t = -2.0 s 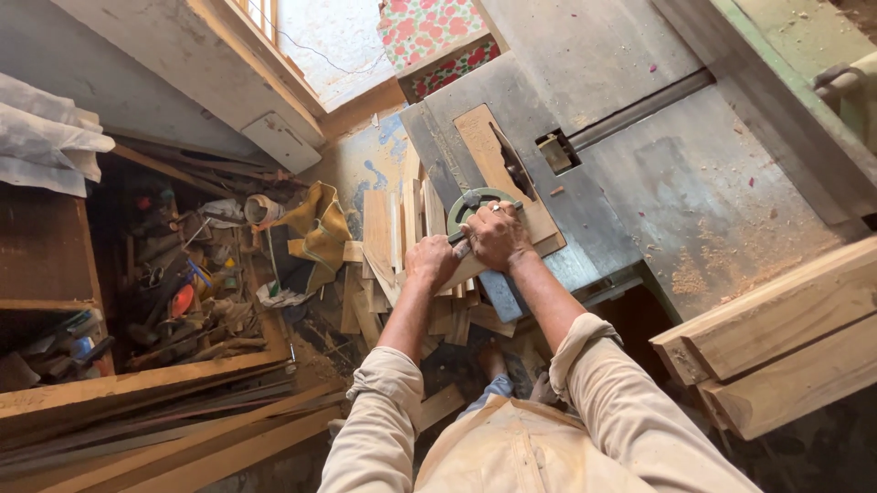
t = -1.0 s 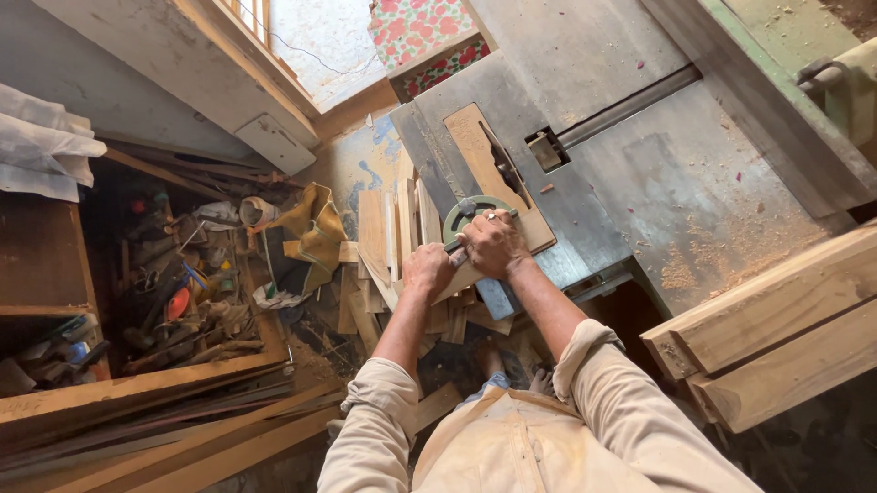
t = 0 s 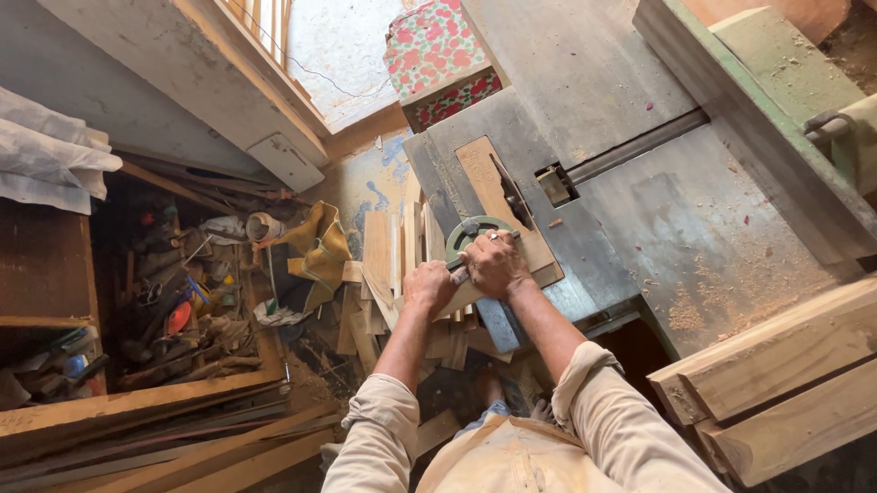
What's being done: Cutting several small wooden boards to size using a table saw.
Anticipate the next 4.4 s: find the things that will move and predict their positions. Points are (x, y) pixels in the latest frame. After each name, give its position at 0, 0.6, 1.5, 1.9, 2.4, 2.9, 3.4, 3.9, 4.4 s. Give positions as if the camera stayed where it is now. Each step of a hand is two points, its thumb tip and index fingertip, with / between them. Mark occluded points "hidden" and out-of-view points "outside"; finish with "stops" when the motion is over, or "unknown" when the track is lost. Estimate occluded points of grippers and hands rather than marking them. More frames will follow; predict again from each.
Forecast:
green miter gauge: (480, 237) (479, 234) (477, 227) (476, 223) (472, 216) (495, 287) (496, 308) stops
short wooden board: (491, 277) (490, 275) (488, 268) (488, 264) (486, 256) (502, 332) (479, 355) (505, 355) (498, 339)
left hand: (458, 273)/(444, 279) (461, 269)/(443, 277) (466, 260)/(442, 270) (463, 258)/(442, 267) (456, 250)/(441, 258) (486, 317)/(460, 333) (517, 417)/(512, 390) (447, 390)/(428, 381) (446, 344)/(436, 350)
right hand: (461, 257)/(471, 257) (461, 253)/(471, 254) (460, 246)/(469, 246) (460, 243)/(468, 243) (457, 234)/(467, 235) (491, 314)/(489, 299) (479, 394)/(522, 326) (485, 386)/(464, 342) (492, 373)/(467, 347)

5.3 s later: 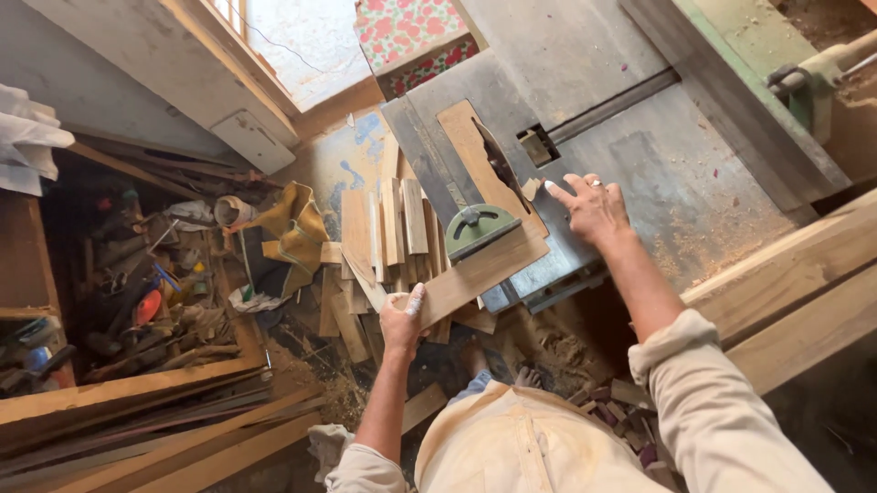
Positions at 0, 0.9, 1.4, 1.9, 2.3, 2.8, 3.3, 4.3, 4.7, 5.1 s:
green miter gauge: (480, 230) (480, 230) (475, 228) (473, 223) (472, 222) (469, 220) (467, 217) (463, 208) stops
short wooden board: (473, 275) (481, 267) (473, 269) (478, 265) (478, 263) (476, 262) (474, 259) (472, 250) stops
left hand: (423, 287)/(414, 296) (427, 273)/(416, 283) (417, 276)/(402, 281) (457, 259)/(437, 270) (458, 257)/(436, 267) (455, 256)/(434, 266) (454, 252)/(431, 264) (451, 244)/(428, 257) stops
right hand: (580, 203)/(549, 182) (524, 346)/(514, 338) (456, 258)/(457, 241) (451, 250)/(459, 243) (450, 248)/(459, 242) (449, 244)/(456, 241) (446, 240)/(455, 238) (443, 231)/(451, 229) stops

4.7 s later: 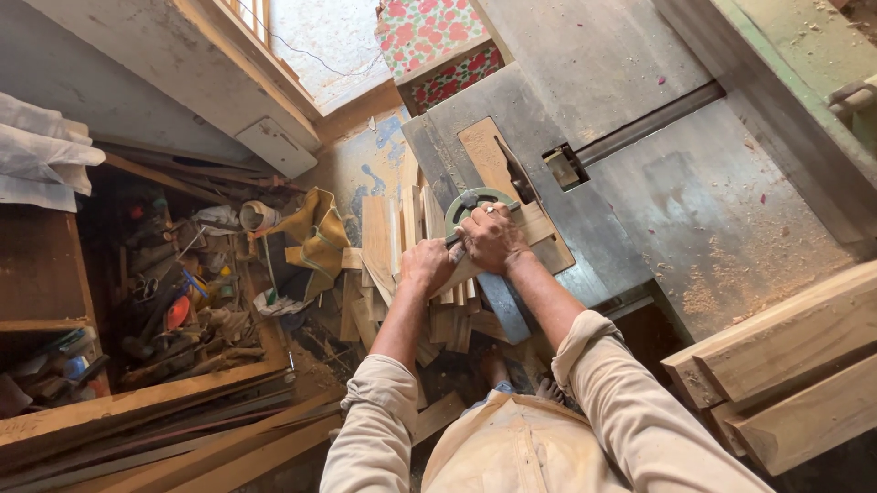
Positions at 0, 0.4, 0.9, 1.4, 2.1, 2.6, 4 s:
green miter gauge: (480, 210) (478, 206) (485, 203) (487, 179) stops
short wooden board: (488, 251) (486, 247) (492, 247) (416, 393) hidden hidden hidden
long wooden board: (814, 414) (814, 414) (814, 414) (814, 414) (814, 414) (814, 414) (619, 332)
left hand: (466, 244)/(443, 257) (465, 240)/(442, 254) (464, 243)/(452, 251) (404, 396)/(410, 412) (427, 369)/(421, 372) (771, 425)/(782, 379) (492, 378)/(476, 332)
right hand: (458, 231)/(466, 229) (456, 228)/(466, 225) (467, 227)/(472, 230) (489, 404)/(482, 398) (540, 389)/(538, 378) outside (563, 337)/(565, 364)

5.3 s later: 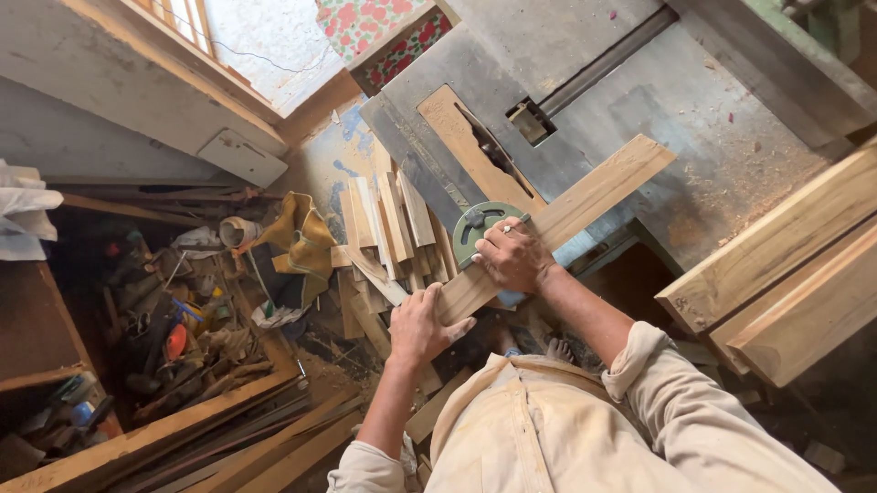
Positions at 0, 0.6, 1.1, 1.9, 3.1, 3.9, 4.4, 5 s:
green miter gauge: (486, 229) (477, 221) (478, 218) (474, 216) (469, 206) (465, 194) (462, 190) (497, 236)
long wooden board: (545, 230) (528, 232) (530, 230) (526, 228) (520, 215) (514, 202) (509, 197) (463, 313)
left hand: (472, 322)/(438, 286) (473, 256)/(453, 272) (475, 255)/(454, 271) (472, 250)/(451, 268) (466, 241)/(445, 259) (459, 228)/(441, 245) (455, 222)/(437, 239) (488, 278)/(465, 298)
right hand: (476, 259)/(478, 246) (469, 247)/(475, 240) (469, 242)/(477, 237) (466, 238)/(473, 234) (461, 224)/(468, 222) (454, 211)/(462, 209) (451, 205)/(457, 203) (520, 267)/(509, 257)

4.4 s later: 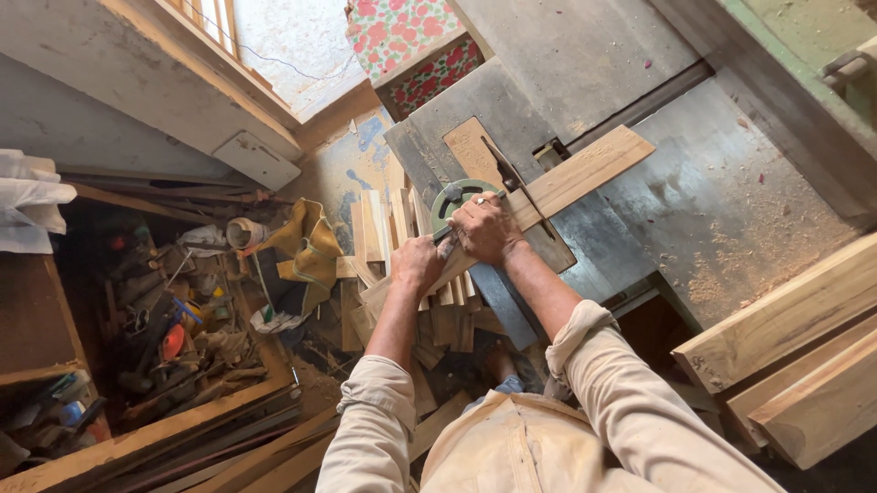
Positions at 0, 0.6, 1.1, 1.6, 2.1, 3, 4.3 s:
green miter gauge: (466, 204) (497, 253) (484, 246) (484, 246) (484, 246) (484, 246) (462, 252)
long wooden board: (508, 219) (453, 328) (456, 378) (436, 367) (400, 381) (518, 389) (410, 362)
sawn wooden block: hidden (576, 166) (570, 157) (576, 263) (549, 444) hidden hidden
left hand: (453, 237)/(435, 252) (481, 296)/(457, 313) (451, 362)/(438, 381) (401, 390)/(402, 387) (388, 389)/(396, 378) (465, 386)/(458, 396) (447, 289)/(441, 281)
right hand: (450, 221)/(457, 219) (512, 290)/(502, 279) (564, 182)/(544, 147) (589, 260)/(554, 252) (558, 469)/(570, 419) (561, 471)/(581, 414) (351, 397)/(353, 382)

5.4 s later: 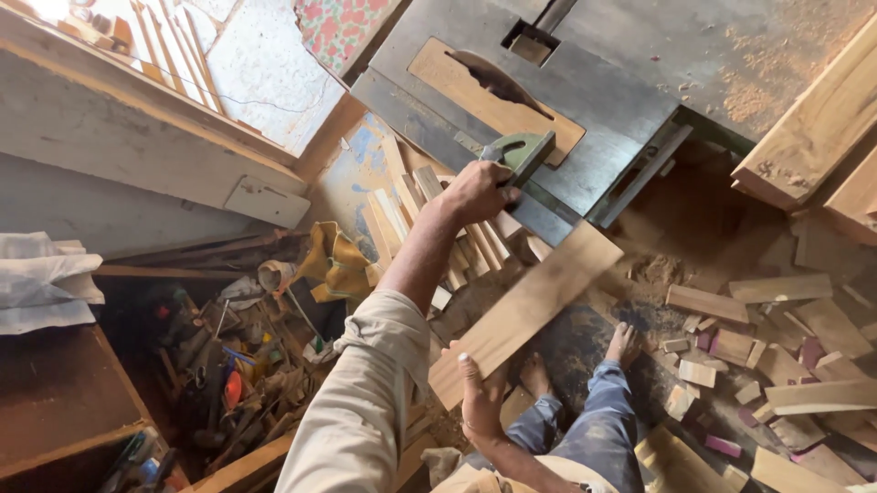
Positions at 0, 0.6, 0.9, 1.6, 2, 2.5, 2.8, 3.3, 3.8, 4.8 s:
green miter gauge: (519, 157) (545, 117) (545, 117) (518, 144) (519, 148) (514, 150) (516, 146) (519, 139) (513, 138) (525, 143)
long wooden board: (526, 314) (579, 235) (533, 235) (516, 228) (513, 230) (514, 230) (516, 228) (515, 226) (509, 222) (517, 227)
left hand: (516, 192)/(507, 189) (491, 175)/(492, 162) (445, 269)/(451, 266) (488, 252)/(453, 241) (508, 218)/(487, 242) (501, 222)/(481, 243) (504, 217)/(484, 241) (501, 217)/(483, 241) (494, 219)/(479, 239) (505, 222)/(485, 244)
right hand: (465, 356)/(473, 338) (609, 314)/(621, 283) (588, 218)/(572, 204) (504, 211)/(501, 199) (502, 207)/(501, 198) (501, 204)/(501, 195) (502, 203)/(503, 196) (499, 199)/(502, 195) (496, 196)/(497, 191) (506, 202)/(505, 196)

